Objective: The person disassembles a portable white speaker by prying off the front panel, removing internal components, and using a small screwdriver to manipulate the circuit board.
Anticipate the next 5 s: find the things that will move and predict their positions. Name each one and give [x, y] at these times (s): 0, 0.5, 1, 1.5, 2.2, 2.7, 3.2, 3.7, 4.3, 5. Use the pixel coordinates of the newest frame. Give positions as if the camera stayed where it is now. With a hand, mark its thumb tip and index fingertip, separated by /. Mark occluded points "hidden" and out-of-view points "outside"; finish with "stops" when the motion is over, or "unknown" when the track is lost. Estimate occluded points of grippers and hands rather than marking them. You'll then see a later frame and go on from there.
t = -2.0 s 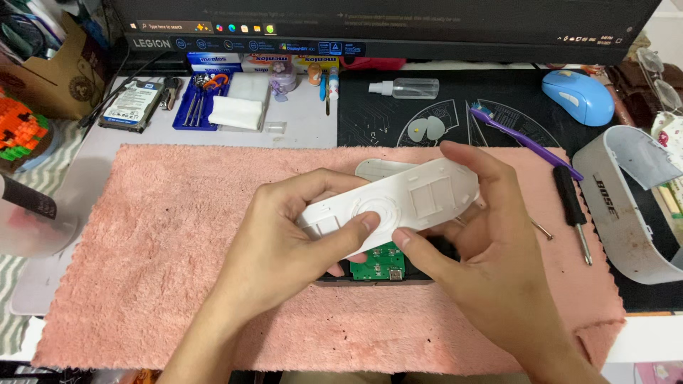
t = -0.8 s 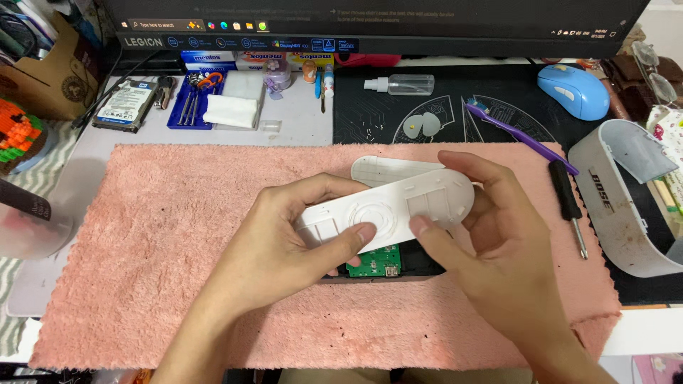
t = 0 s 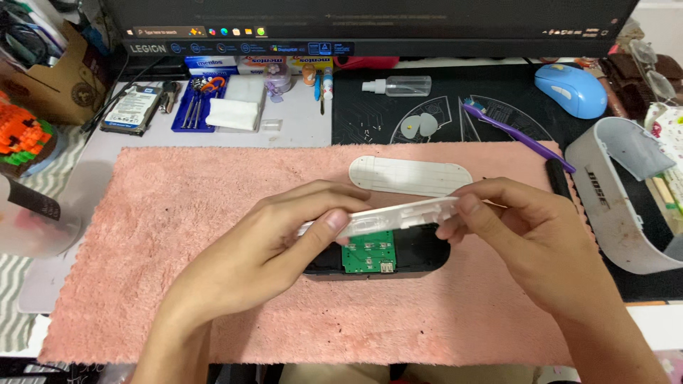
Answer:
white oval panel with round hole: [379, 215] [373, 239] [369, 244] [370, 245] stops
round white button pad: [365, 223] [367, 242] stops
left hand: [344, 215]/[374, 213] [357, 279]/[358, 206] [352, 283]/[349, 215] [356, 285]/[352, 259] [362, 273]/[364, 249] [358, 268]/[367, 251] [361, 291]/[369, 252] [363, 282]/[359, 251] [360, 270]/[363, 258] [377, 299]/[368, 249]
right hand: [463, 203]/[444, 207] [443, 269]/[445, 234] [436, 271]/[437, 234] [433, 270]/[431, 234] [430, 270]/[429, 235] [432, 273]/[429, 242] [436, 272]/[428, 238] [434, 272]/[430, 236] [436, 269]/[425, 238] [437, 272]/[443, 234]

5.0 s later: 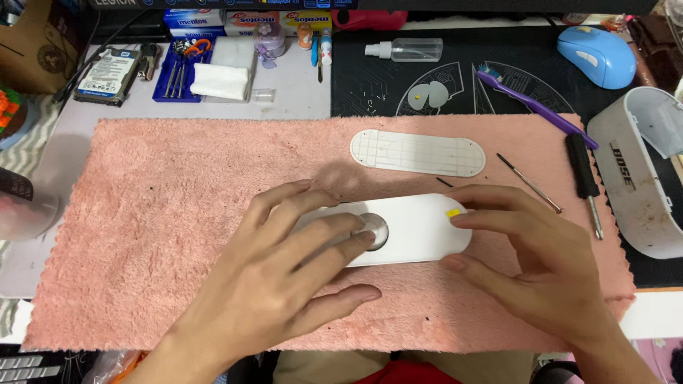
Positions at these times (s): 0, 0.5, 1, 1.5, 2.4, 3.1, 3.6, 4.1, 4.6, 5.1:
white oval panel with round hole: [378, 231] [354, 166] [324, 160] [325, 166] [356, 193] [358, 200] [358, 202] [358, 205] [353, 202] [369, 201]
round white button pad: [372, 231] [367, 233] [338, 260] [312, 262] [353, 206] [358, 210] [357, 211] [358, 216] [348, 208] [360, 207]
left hand: [381, 293]/[372, 237] [314, 195]/[333, 181] [293, 184]/[315, 139] [292, 186]/[308, 140] [345, 205]/[342, 168] [347, 207]/[344, 175] [347, 203]/[349, 173] [350, 208]/[349, 183] [339, 200]/[334, 177] [350, 202]/[346, 179]
right hand: [446, 260]/[455, 219] [459, 215]/[472, 183] [384, 255]/[363, 252] [331, 272]/[319, 256] [368, 197]/[374, 191] [379, 196]/[382, 198] [379, 196]/[381, 201] [379, 202]/[385, 214] [400, 214]/[438, 117] [386, 221]/[432, 114]

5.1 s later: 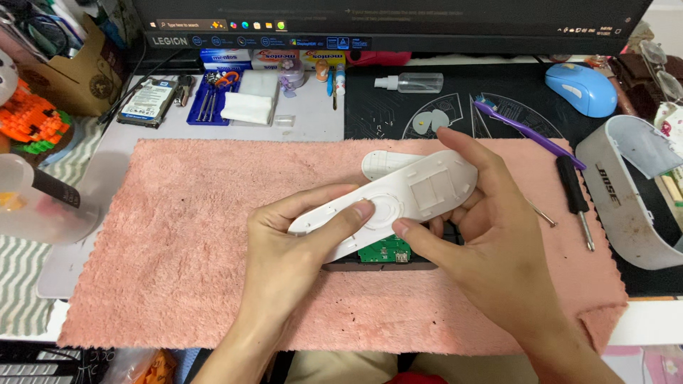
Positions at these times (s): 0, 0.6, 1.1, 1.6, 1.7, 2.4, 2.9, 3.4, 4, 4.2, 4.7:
white oval panel with round hole: [384, 207] [389, 212] [417, 242] [399, 236] [393, 228] [387, 235] [386, 234] [387, 235] [394, 249] stops
round white button pad: [378, 210] [381, 217] [409, 236] [399, 235] [393, 226] [385, 234] [383, 232] [388, 234] [390, 246] stops
left hand: [368, 207]/[365, 188] [366, 217]/[359, 200] [390, 271]/[391, 262] [388, 265]/[389, 265] [388, 253]/[381, 252] [370, 242]/[370, 259] [377, 244]/[367, 259] [393, 268]/[373, 261] [378, 269]/[408, 222] [373, 264]/[423, 228] [371, 262]/[426, 220]
right hand: [398, 224]/[436, 136] [404, 232]/[443, 136] [463, 251]/[489, 241] [416, 278]/[431, 244] [426, 263]/[412, 237] [430, 259]/[399, 241] [401, 247]/[399, 236] [422, 267]/[401, 249] [423, 290]/[404, 268] [425, 294]/[406, 274] [424, 288]/[408, 266]

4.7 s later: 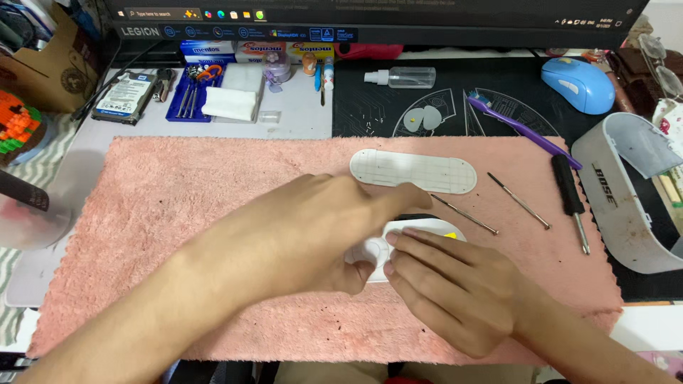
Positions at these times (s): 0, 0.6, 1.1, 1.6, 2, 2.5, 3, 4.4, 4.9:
white oval panel with round hole: [380, 251] [385, 221] [384, 223] [385, 218] [388, 221] [394, 222] [396, 232] [392, 242] [391, 249]
round white button pad: [377, 251] [376, 237] [376, 225] [375, 227] [378, 230] [383, 230] [390, 237] [383, 249] [382, 255]
left hand: [354, 268]/[413, 224] [377, 234]/[399, 219] [376, 225]/[388, 209] [375, 227]/[374, 210] [372, 238]/[378, 211] [371, 234]/[380, 209] [377, 245]/[392, 211] [371, 248]/[380, 220] [371, 256]/[380, 225]
right hand: [409, 298]/[393, 273] [400, 216]/[417, 209] [412, 232]/[419, 171] [409, 233]/[445, 161] [411, 236]/[446, 162] [411, 240]/[451, 161] [422, 233]/[451, 170] [444, 246]/[480, 179] [459, 266]/[501, 200]

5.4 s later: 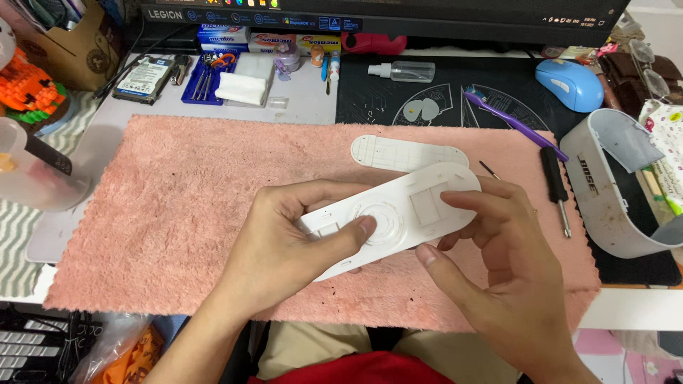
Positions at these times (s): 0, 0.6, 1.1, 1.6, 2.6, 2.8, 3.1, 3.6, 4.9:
white oval panel with round hole: [386, 221] [375, 219] [374, 211] [379, 184] [369, 203] [367, 201] [368, 201] [368, 205] [370, 208]
round white button pad: [378, 224] [371, 222] [367, 214] [368, 209] [369, 200] [369, 197] [368, 198] [367, 204] [365, 208]
left hand: [371, 223]/[383, 194] [364, 220]/[374, 198] [359, 213]/[367, 199] [366, 190]/[360, 179] [350, 223]/[371, 207] [358, 221]/[365, 214] [359, 206]/[341, 231] [362, 230]/[355, 223] [356, 249]/[364, 183]
right hand: [425, 253]/[443, 199] [446, 220]/[459, 177] [459, 205]/[451, 181] [452, 190]/[443, 183] [434, 225]/[436, 213] [435, 224]/[433, 214] [431, 228]/[432, 217] [427, 234]/[430, 218] [427, 236]/[421, 189]

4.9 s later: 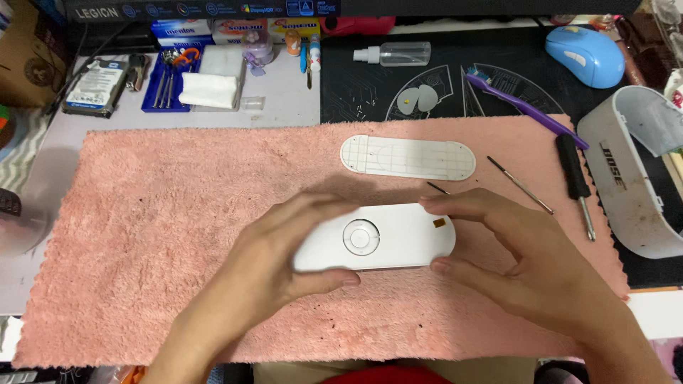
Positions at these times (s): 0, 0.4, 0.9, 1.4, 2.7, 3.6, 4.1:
left hand: [354, 288]/[357, 209] [363, 281]/[354, 195] [382, 287]/[348, 190] [370, 280]/[372, 238] [359, 282]/[364, 247] [339, 264]/[335, 260] [321, 240]/[318, 261]
right hand: [437, 265]/[426, 209] [437, 265]/[424, 207] [432, 265]/[419, 214] [435, 265]/[420, 216] [414, 278]/[392, 197] stops

